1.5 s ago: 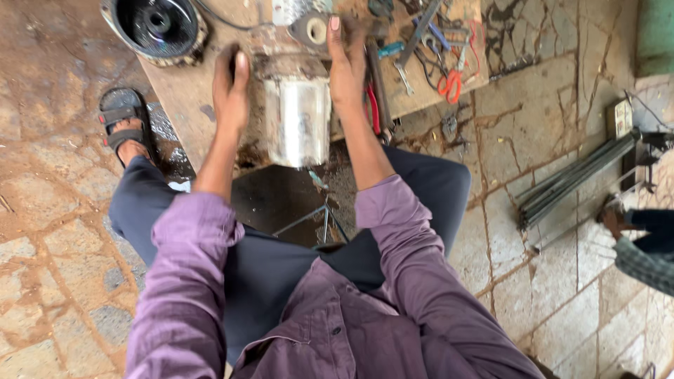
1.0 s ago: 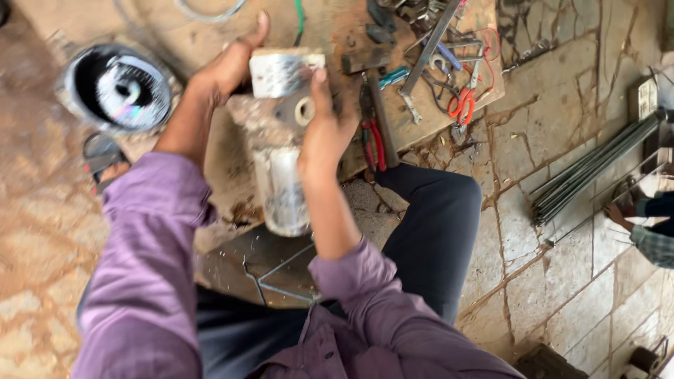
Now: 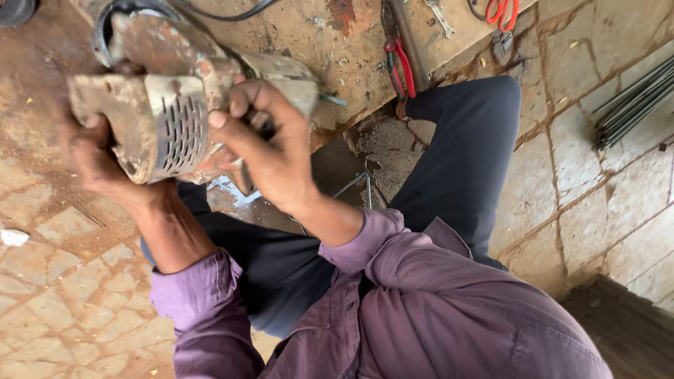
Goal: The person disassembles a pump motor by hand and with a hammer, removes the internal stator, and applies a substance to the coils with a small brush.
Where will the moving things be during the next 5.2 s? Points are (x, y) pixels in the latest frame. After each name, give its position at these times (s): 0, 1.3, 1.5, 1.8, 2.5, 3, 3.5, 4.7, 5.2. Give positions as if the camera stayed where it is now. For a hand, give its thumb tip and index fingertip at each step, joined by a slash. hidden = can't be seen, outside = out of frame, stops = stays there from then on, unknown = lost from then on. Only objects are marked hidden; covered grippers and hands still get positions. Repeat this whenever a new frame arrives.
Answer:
rusty cast pump housing with rotor shaft: (174, 111) (263, 143) (277, 152) (289, 107) (286, 137) (283, 96) (268, 107) hidden hidden
silver cylindrical stator casing: (282, 86) hidden hidden hidden hidden hidden hidden (262, 123) (262, 123)
left hand: (96, 128)/(92, 84) (179, 176)/(191, 106) (197, 198)/(196, 108) (218, 137)/(205, 83) (196, 193)/(180, 86) (196, 118)/(196, 69) (169, 115)/(186, 68) (200, 96)/(204, 94) (227, 154)/(222, 151)
right hand: (215, 118)/(232, 120) (343, 116)/(355, 116) (371, 114)/(364, 104) (371, 80)/(364, 80) (387, 103)/(379, 79) (365, 69)/(358, 59) (363, 86)/(353, 80) outside/(347, 2) (363, 79)/(369, 66)

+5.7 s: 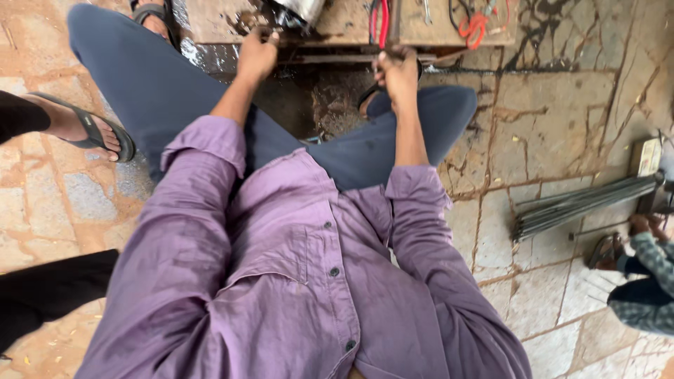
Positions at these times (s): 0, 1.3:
silver cylindrical stator casing: (295, 11) outside
left hand: (272, 31)/(266, 30) outside
right hand: (383, 53)/(393, 48) (374, 43)/(386, 34)

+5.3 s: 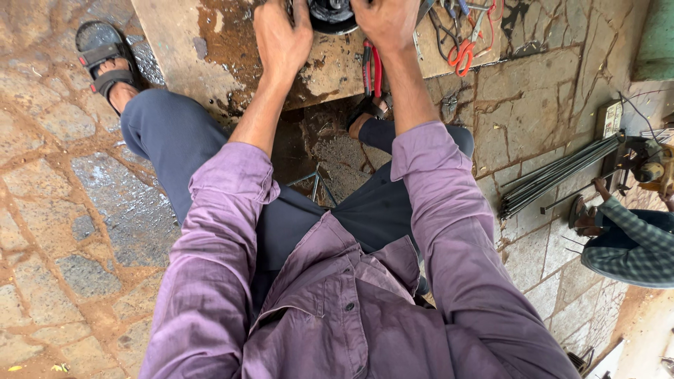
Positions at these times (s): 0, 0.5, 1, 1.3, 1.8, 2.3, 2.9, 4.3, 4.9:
silver cylindrical stator casing: (331, 13) (327, 14) (326, 15) (328, 15) (307, 15) (310, 5) (295, 21) (285, 28) (289, 32)
hammer with wooden handle: (382, 20) (382, 20) (382, 20) (382, 20) (382, 20) (382, 20) outside (378, 7) (374, 48)
left hand: (297, 1)/(296, 3) (292, 0)/outside (293, 2)/outside (297, 9)/(296, 0) (285, 43)/(308, 67) (300, 42)/(310, 60) (279, 78)/(282, 76) (273, 91)/(274, 94) (272, 87)/(274, 82)

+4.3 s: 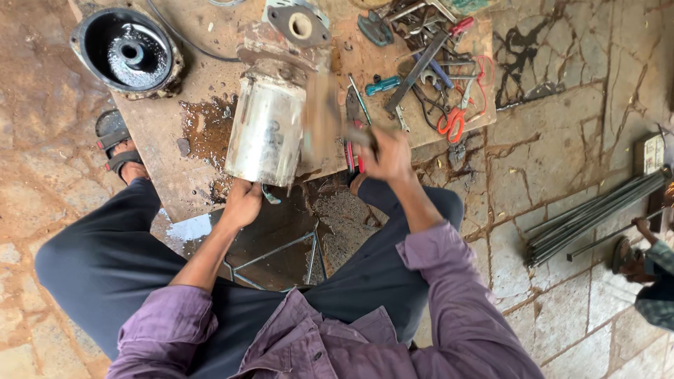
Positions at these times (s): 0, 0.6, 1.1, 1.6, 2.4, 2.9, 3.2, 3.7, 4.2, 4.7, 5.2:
rusty cast pump housing with rotor shaft: (290, 44) (294, 52) (285, 42) (285, 43) (286, 45) (295, 43) (297, 51) (296, 56) (294, 57) (293, 52) (291, 59)
hammer with wooden handle: (337, 126) (339, 155) (320, 110) (320, 112) (324, 106) (338, 105) (352, 190) (341, 169) (333, 143) (326, 113) (379, 125)
right hand: (357, 146)/(369, 147) (353, 150)/(357, 149) (342, 140)/(353, 134) (344, 142)/(354, 132) (342, 134)/(360, 135) (353, 134)/(364, 142) (359, 156)/(365, 158) (349, 157)/(356, 142) (346, 149)/(360, 147) (345, 140)/(360, 138) (362, 143)/(371, 151)

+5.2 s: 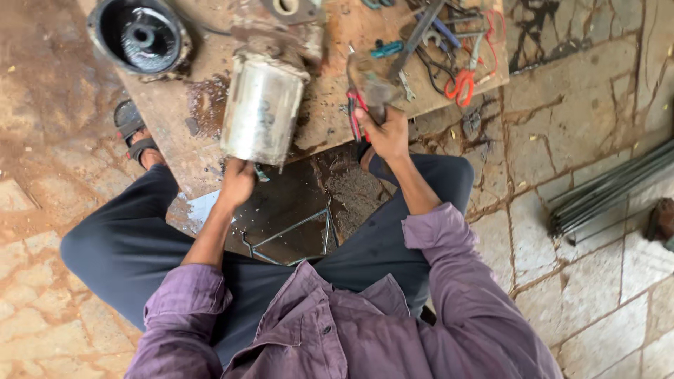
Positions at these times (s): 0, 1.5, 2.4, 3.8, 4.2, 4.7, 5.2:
rusty cast pump housing with rotor shaft: (279, 26) (273, 42) stops
silver cylindrical stator casing: (263, 109) (269, 120) (272, 109) (259, 122) stops
hammer with wooden handle: (373, 93) (376, 56) (376, 56) (372, 93) (356, 155) (344, 110) (344, 98)
left hand: (251, 162)/(258, 163) (282, 131)/(234, 113) (233, 130)/(231, 121) (244, 156)/(243, 145) (235, 162)/(239, 147) stops
right hand: (358, 114)/(370, 122) (280, 128)/(289, 124) (298, 113)/(297, 119) (366, 108)/(380, 113) (359, 132)/(365, 126) (362, 120)/(369, 117) (366, 117)/(368, 117)

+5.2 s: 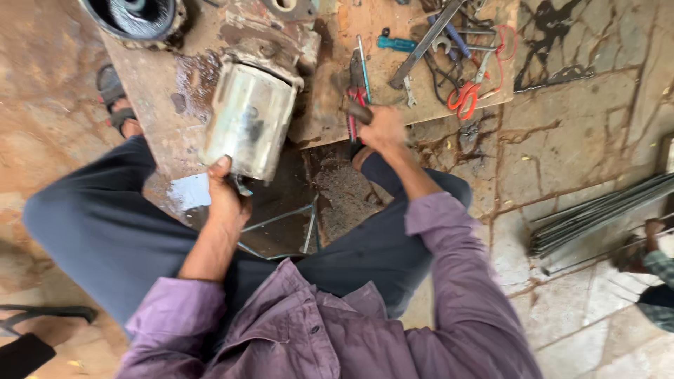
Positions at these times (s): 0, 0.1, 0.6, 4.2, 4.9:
silver cylindrical stator casing: (250, 121) (247, 121) (246, 121) (240, 166) (187, 249)
hammer with wooden handle: (342, 100) (344, 98) (382, 54) (377, 69) hidden
left hand: (223, 162)/(231, 146) (221, 163)/(224, 147) (222, 156)/(235, 145) (233, 185)/(227, 183) (187, 272)/(179, 263)
right hand: (364, 122)/(366, 121) (364, 124)/(367, 120) (378, 88)/(393, 98) unknown

